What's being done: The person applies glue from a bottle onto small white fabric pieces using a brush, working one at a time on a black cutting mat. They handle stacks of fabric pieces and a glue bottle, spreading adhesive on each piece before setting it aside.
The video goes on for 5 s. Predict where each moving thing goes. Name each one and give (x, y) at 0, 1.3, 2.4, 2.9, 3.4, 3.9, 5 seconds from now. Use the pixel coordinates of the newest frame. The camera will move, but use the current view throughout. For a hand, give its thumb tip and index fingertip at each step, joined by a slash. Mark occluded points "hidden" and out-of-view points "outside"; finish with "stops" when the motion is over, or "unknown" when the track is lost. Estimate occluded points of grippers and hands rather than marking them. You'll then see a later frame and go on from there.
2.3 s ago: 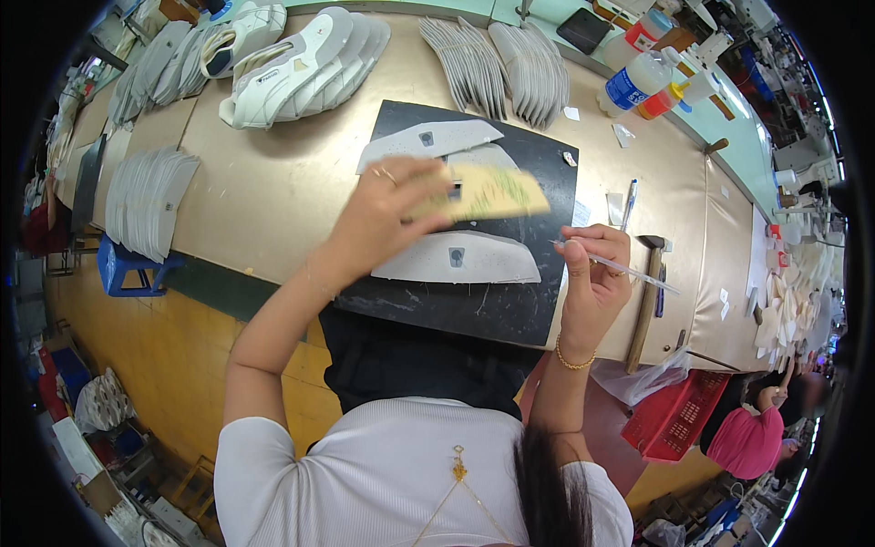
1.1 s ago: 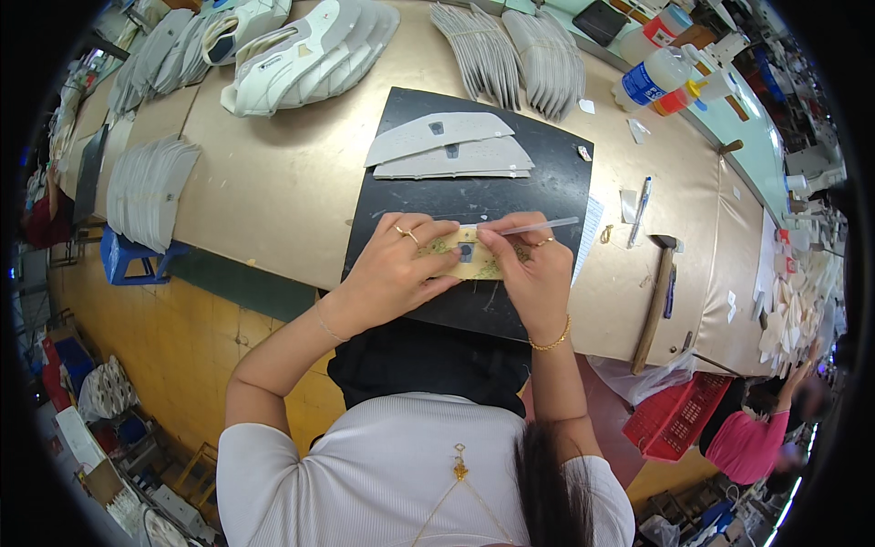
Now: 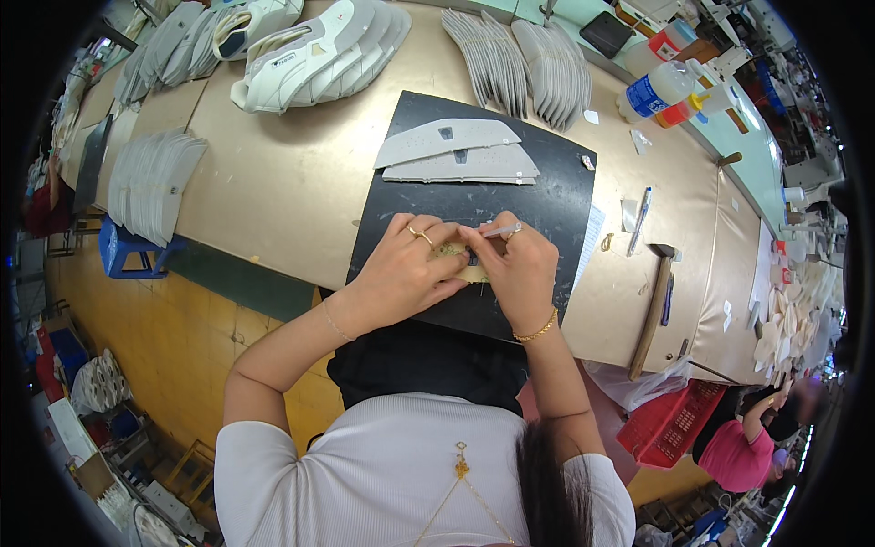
yellow card template: (465, 257) (479, 259) (477, 259) (487, 250) (483, 258) stops
clear marking pen: (498, 231) (573, 255) (509, 229) (628, 252) (629, 266) (617, 264) (508, 224)
left hand: (453, 283)/(460, 262) (461, 287)/(468, 263) (459, 284)/(466, 263) (462, 274)/(480, 235) (458, 280)/(472, 256) stops
right hand: (467, 232)/(483, 234) (530, 243)/(525, 244) (479, 233)/(492, 242) (596, 229)/(589, 234) (603, 246)/(593, 252) (587, 245)/(576, 252) (481, 234)/(493, 237)

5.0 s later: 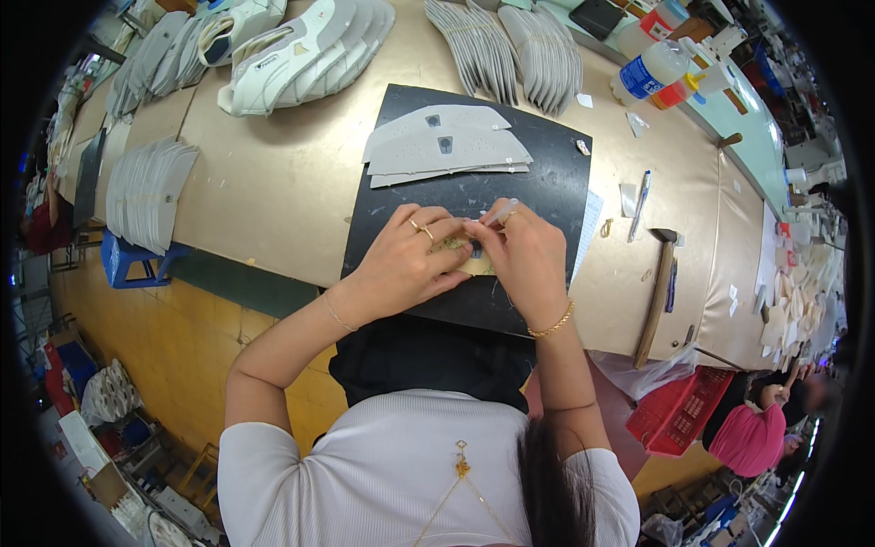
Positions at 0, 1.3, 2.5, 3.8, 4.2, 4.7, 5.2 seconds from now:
yellow card template: (474, 252) (478, 234) (466, 248) (464, 249) (466, 247) (470, 196) (471, 247)
clear marking pen: (502, 213) (626, 267) (543, 244) (487, 226) (552, 214) (619, 258) (602, 257)
left hand: (453, 275)/(464, 251) (454, 262)/(464, 231) (447, 275)/(452, 250) (447, 274)/(450, 253) (447, 274)/(452, 249) (442, 227)/(448, 195) (453, 276)/(460, 250)
right hand: (474, 224)/(487, 227) (580, 236)/(588, 238) (501, 229)/(502, 233) (456, 229)/(474, 230) (496, 208)/(503, 214) (587, 228)/(577, 219) (570, 230)/(557, 221)

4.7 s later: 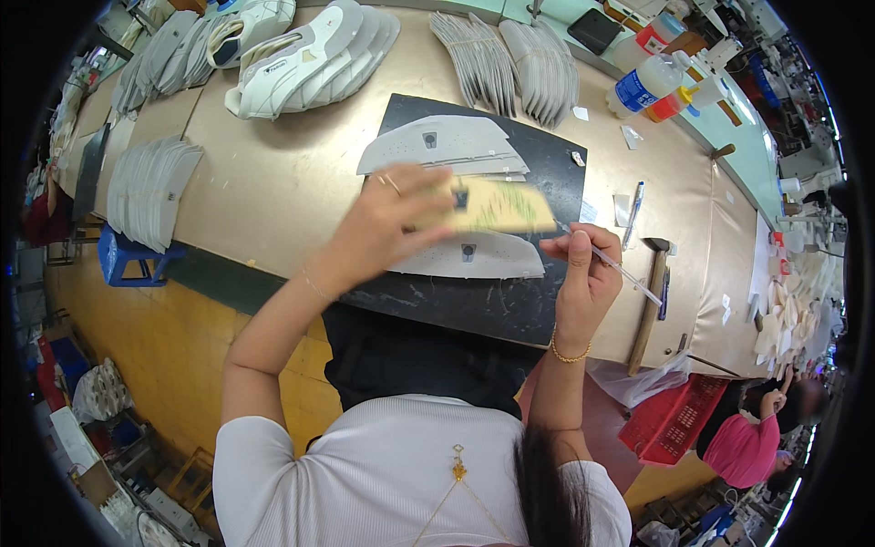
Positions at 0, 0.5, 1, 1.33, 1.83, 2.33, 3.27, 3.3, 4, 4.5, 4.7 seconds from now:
yellow card template: (468, 204) (467, 254) (470, 256) (469, 256) (470, 256) (471, 254) (468, 260) (468, 261) (469, 256) stops
clear marking pen: (611, 264) (594, 262) (545, 247) (516, 229) (501, 222) (553, 226) (598, 257) (597, 256) (504, 226) (509, 222) (566, 238)
left hand: (439, 233)/(447, 203) (450, 282)/(456, 257) (451, 282)/(459, 258) (452, 278)/(459, 259) (455, 279)/(459, 260) (452, 280)/(457, 256) (450, 289)/(458, 263) (450, 289)/(458, 263) (455, 279)/(459, 259) (455, 278)/(460, 260) (454, 277)/(461, 249)
right hand: (579, 235)/(570, 227) (563, 237)/(551, 228) (516, 231)/(507, 238) (474, 228)/(482, 231) (464, 227)/(477, 229) (509, 215)/(507, 220) (564, 237)/(549, 243) (561, 237)/(547, 243) (467, 228)/(477, 230) (472, 223)/(480, 229) (523, 217)/(518, 227)

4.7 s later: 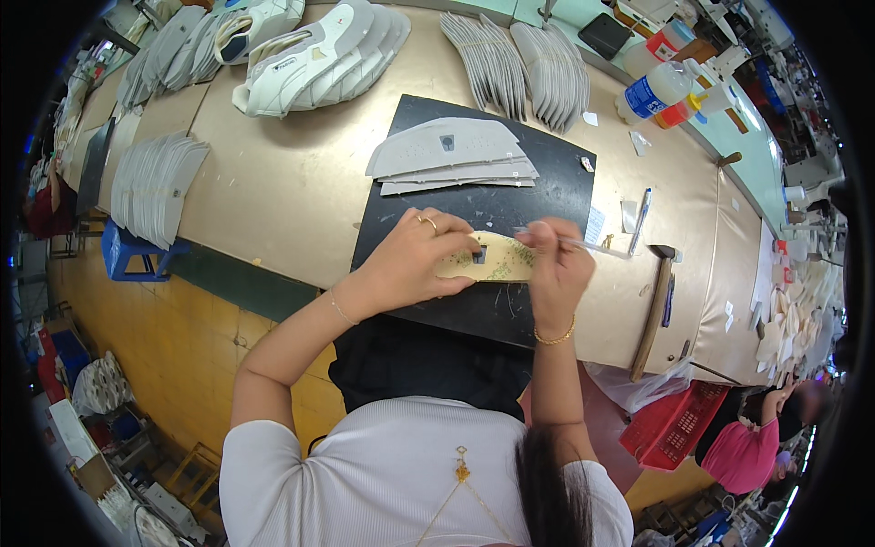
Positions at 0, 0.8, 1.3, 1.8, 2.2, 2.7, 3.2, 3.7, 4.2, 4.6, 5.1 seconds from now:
yellow card template: (479, 257) (475, 258) (475, 259) (476, 259) (477, 259) (477, 258) (478, 207) (475, 258) stops
clear marking pen: (574, 243) (603, 271) (566, 254) (510, 225) (504, 231) (508, 226) (619, 261) (606, 265) (589, 262) (571, 251) (529, 233)
left hand: (461, 281)/(470, 252) (456, 286)/(462, 260) (457, 284)/(462, 261) (460, 281)/(465, 262) (461, 282)/(464, 263) (461, 281)/(467, 263) (459, 235)/(463, 198) (459, 285)/(466, 259) stops
right hand: (533, 221)/(527, 232) (566, 243)/(554, 246) (522, 239)/(519, 244) (473, 229)/(486, 233) (470, 232)/(482, 234) (473, 227)/(486, 232) (588, 236)/(575, 239) (570, 242)/(560, 247) (545, 242)/(540, 248) (525, 239)/(524, 243) (491, 232)/(496, 236)

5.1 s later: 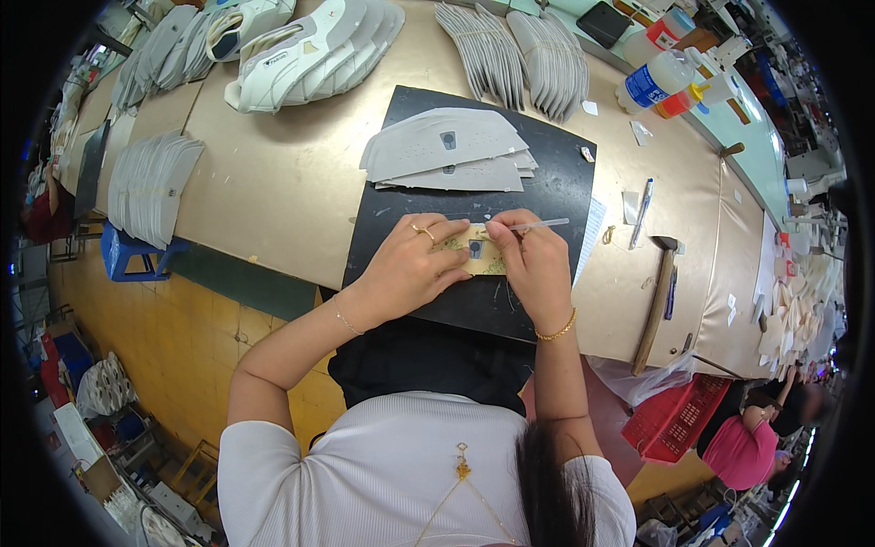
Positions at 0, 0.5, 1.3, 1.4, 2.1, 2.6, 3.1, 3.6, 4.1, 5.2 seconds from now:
yellow card template: (474, 252) (474, 252) (477, 248) (481, 229) (465, 207) (475, 249) (477, 251) (475, 251) (476, 251) (459, 145)
clear marking pen: (529, 226) (501, 220) (597, 250) (620, 261) (611, 267) (595, 273) (549, 240) (517, 222) (497, 219) (640, 275)
grey fabric piece: hidden hidden hidden (485, 260) (485, 260) (485, 260) hidden hidden hidden (475, 169)
left hand: (461, 278)/(463, 255) (460, 277)/(463, 256) (459, 273)/(467, 245) (460, 255)/(467, 224) (441, 237)/(446, 207) (459, 278)/(463, 253) (460, 277)/(466, 253) (460, 276)/(464, 253) (460, 276)/(464, 255) (438, 184)/(437, 145)
right hand: (490, 224)/(495, 228) (472, 223)/(490, 231) (553, 223)/(551, 237) (589, 228)/(581, 240) (589, 227)/(569, 204) (570, 237)/(546, 223) (506, 226)/(506, 232) (477, 223)/(487, 226) (468, 221)/(484, 224) (620, 251)/(597, 252)

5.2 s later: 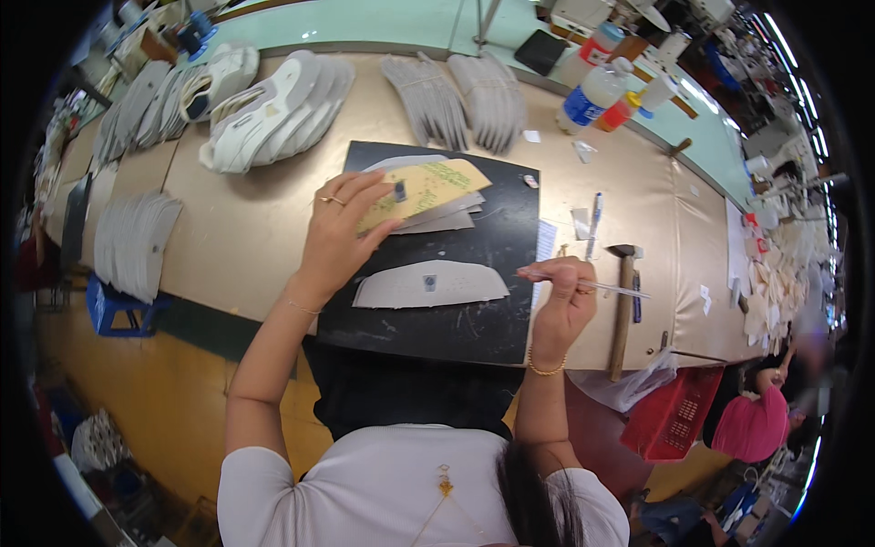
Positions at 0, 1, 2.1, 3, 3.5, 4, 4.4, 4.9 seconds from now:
yellow card template: (407, 191) (434, 285) (427, 287) (428, 236) (436, 283) stops
clear marking pen: (588, 283) (549, 272) (417, 261) (596, 295) (581, 289) (548, 276) (469, 252) (458, 259)
grey fabric piece: (421, 212) (399, 189) (399, 189) (399, 189) hidden hidden hidden hidden
left hand: (393, 230)/(387, 194) (421, 312)/(421, 288) (409, 310)/(411, 292) (411, 269)/(407, 219) (422, 311)/(426, 285) stops
right hand: (564, 265)/(544, 270) (509, 260)/(499, 269) (407, 262)/(421, 262) (571, 275)/(549, 276) (555, 270)/(537, 276) (509, 262)/(500, 274) (437, 254)/(442, 256) (428, 260)/(435, 263)

